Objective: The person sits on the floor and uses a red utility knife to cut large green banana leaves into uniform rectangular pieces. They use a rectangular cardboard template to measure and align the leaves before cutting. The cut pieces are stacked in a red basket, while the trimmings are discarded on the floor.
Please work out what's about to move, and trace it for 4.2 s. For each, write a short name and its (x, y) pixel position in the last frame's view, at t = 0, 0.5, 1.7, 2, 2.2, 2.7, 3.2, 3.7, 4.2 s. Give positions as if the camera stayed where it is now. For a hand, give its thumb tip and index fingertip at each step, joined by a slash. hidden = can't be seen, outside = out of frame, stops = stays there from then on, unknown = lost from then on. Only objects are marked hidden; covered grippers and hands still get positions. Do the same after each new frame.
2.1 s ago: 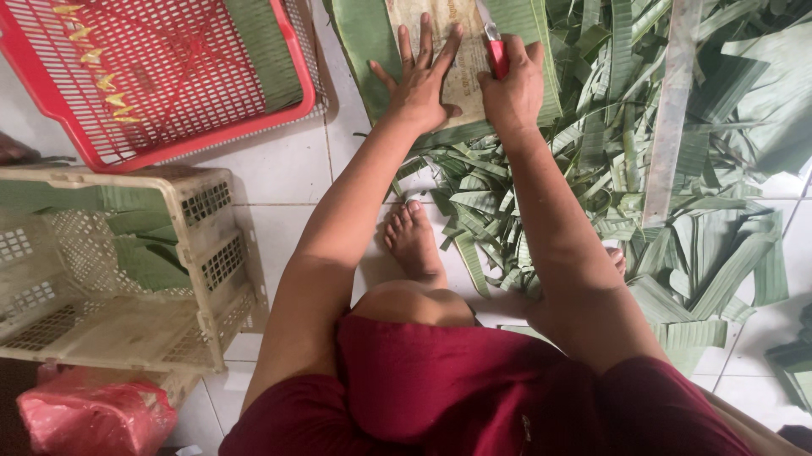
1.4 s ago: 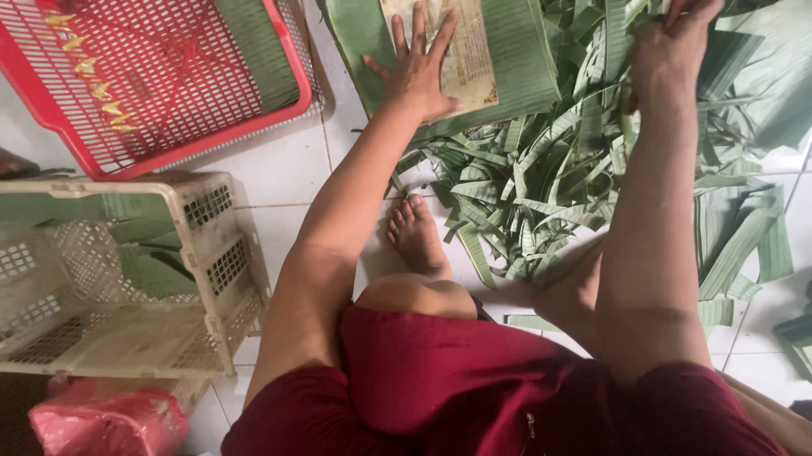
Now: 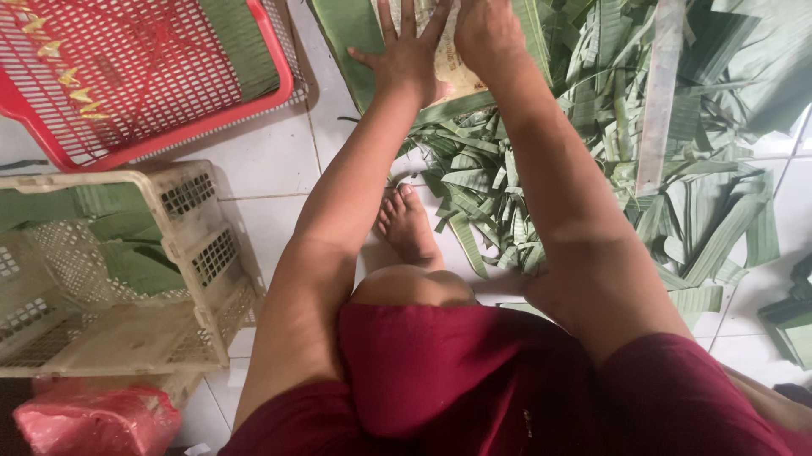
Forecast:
red utility knife: hidden (491, 49) (514, 102) outside outside (484, 9) (501, 111) (506, 139) (509, 52)
right hand: (461, 4)/outside (481, 71)/(500, 61) (507, 136)/(516, 126) outside outside (477, 32)/(495, 16) (494, 132)/(511, 124) (501, 157)/(516, 149) (504, 69)/(520, 61)

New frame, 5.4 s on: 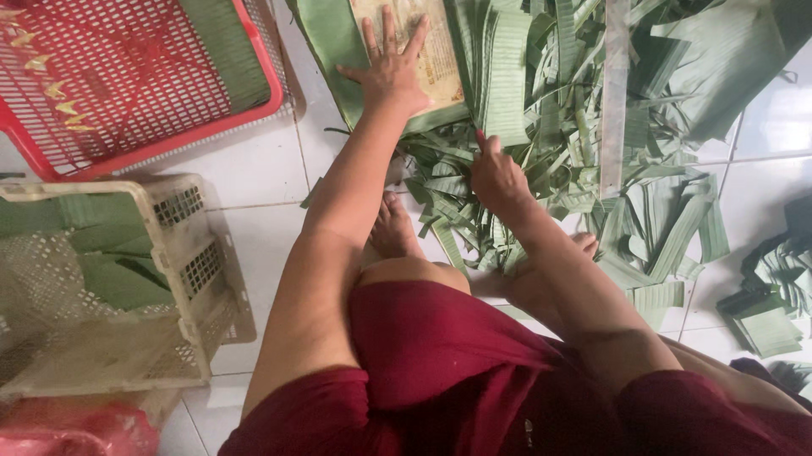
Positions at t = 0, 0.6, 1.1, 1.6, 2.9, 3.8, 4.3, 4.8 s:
red utility knife: (481, 137) outside (465, 76) (464, 183) stops
bundle of wide banana leaf offcuts: (504, 73) (504, 73) (504, 73) (504, 73) (486, 31) (742, 94) (699, 105) (679, 104)
left hand: (422, 106)/(424, 18) (424, 103)/(422, 14) (418, 102)/(424, 16) (421, 97)/(448, 10) (424, 95)/(431, 1) (438, 99)/(430, 3) (435, 93)/outside (421, 63)/(414, 8)
right hand: (476, 156)/(486, 144) outside (463, 84)/(477, 85) (514, 94)/(531, 76) (447, 7)/outside (760, 55)/(781, 44) (723, 64)/(747, 50) outside

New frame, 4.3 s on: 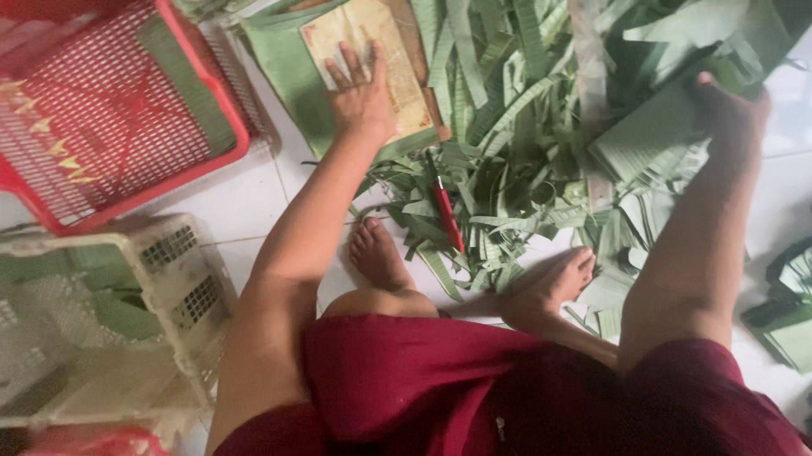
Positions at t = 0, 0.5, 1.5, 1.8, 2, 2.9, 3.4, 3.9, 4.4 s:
rectangular cardboard template: (365, 72) (367, 75) (372, 77) (365, 74) (362, 74) (355, 91) (330, 102) (367, 81) (364, 83)
stack of large banana leaf sheets: (343, 84) (340, 86) (344, 87) (336, 84) (332, 84) (378, 77) (354, 92) stops
bundle of wide banana leaf offcuts: (679, 114) (661, 111) stops
left hand: (393, 125)/(371, 35) (376, 97)/(362, 46) (373, 100)/(361, 53) (369, 99)/(350, 46) (368, 102)/(344, 46) (293, 113)/(324, 116) (309, 132)/(307, 128) stops
right hand: (697, 71)/(725, 54) (266, 5)/outside (241, 62)/(262, 25) (302, 53)/(287, 20) (303, 54)/(255, 24) (387, 107)/(403, 91) (358, 140)/(373, 145) (365, 81)/(395, 52) (367, 80)/(395, 54)

